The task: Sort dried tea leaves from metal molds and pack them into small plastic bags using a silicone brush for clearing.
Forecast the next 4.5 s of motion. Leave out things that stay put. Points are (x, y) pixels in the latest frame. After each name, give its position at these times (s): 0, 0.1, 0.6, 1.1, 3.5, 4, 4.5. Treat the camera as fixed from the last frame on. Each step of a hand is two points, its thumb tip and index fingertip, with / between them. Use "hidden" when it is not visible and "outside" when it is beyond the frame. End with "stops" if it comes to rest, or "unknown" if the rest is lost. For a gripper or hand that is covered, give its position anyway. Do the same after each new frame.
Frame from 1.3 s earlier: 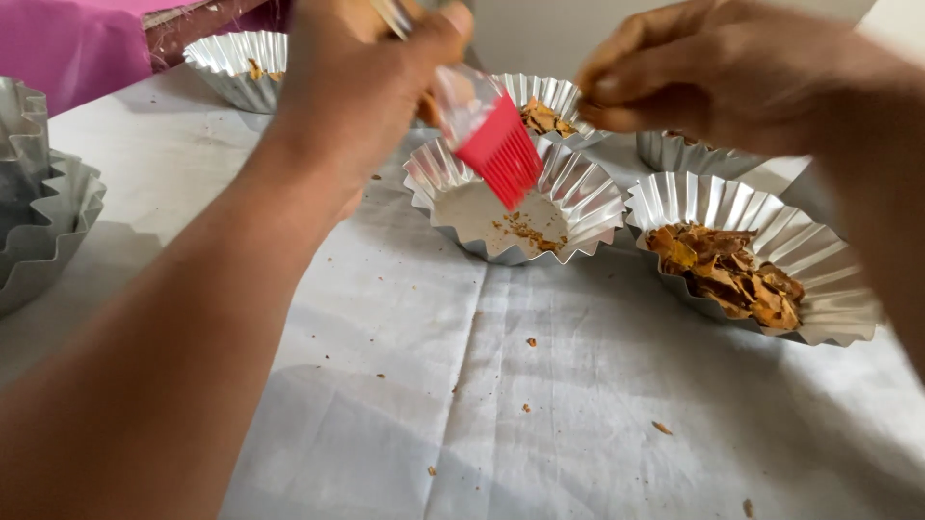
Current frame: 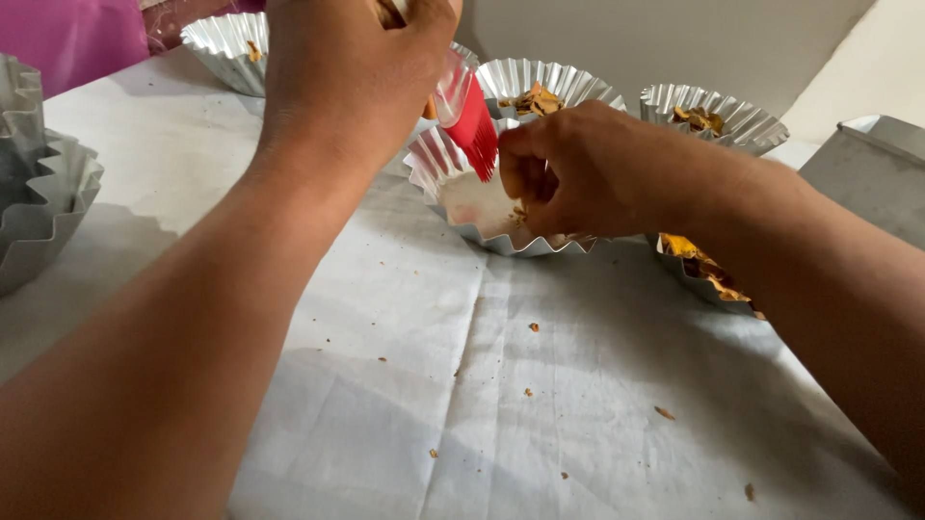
red silicone brush with clear handle: (449, 84) (450, 76) (463, 69) (518, 66) (387, 158) stops
fluted metal mold full of dried leaves: (715, 272) (715, 272) (715, 272) (715, 272) (715, 272) (709, 241) (676, 217)
left hand: outside/(436, 35) outside/(436, 8) outside/(457, 23) (568, 117)/(562, 108) (594, 173)/(616, 177) (577, 247)/(594, 230) (733, 80)/(637, 140)
right hand: (542, 228)/(544, 213) (541, 203)/(535, 175) (720, 102)/(701, 86) (763, 114)/(730, 110) unknown

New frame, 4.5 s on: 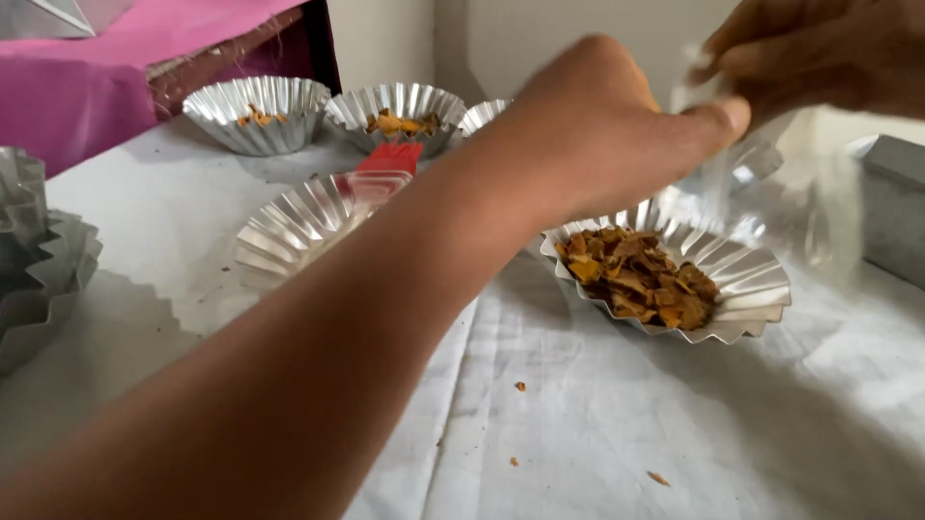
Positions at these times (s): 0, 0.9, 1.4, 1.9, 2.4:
small clear plastic bag: (766, 173) (687, 146) (686, 150) (677, 151) (780, 159)
left hand: (705, 121)/(613, 183) (634, 64)/(592, 91) (632, 152)/(657, 145) (610, 158)/(623, 170) (585, 241)/(584, 235)

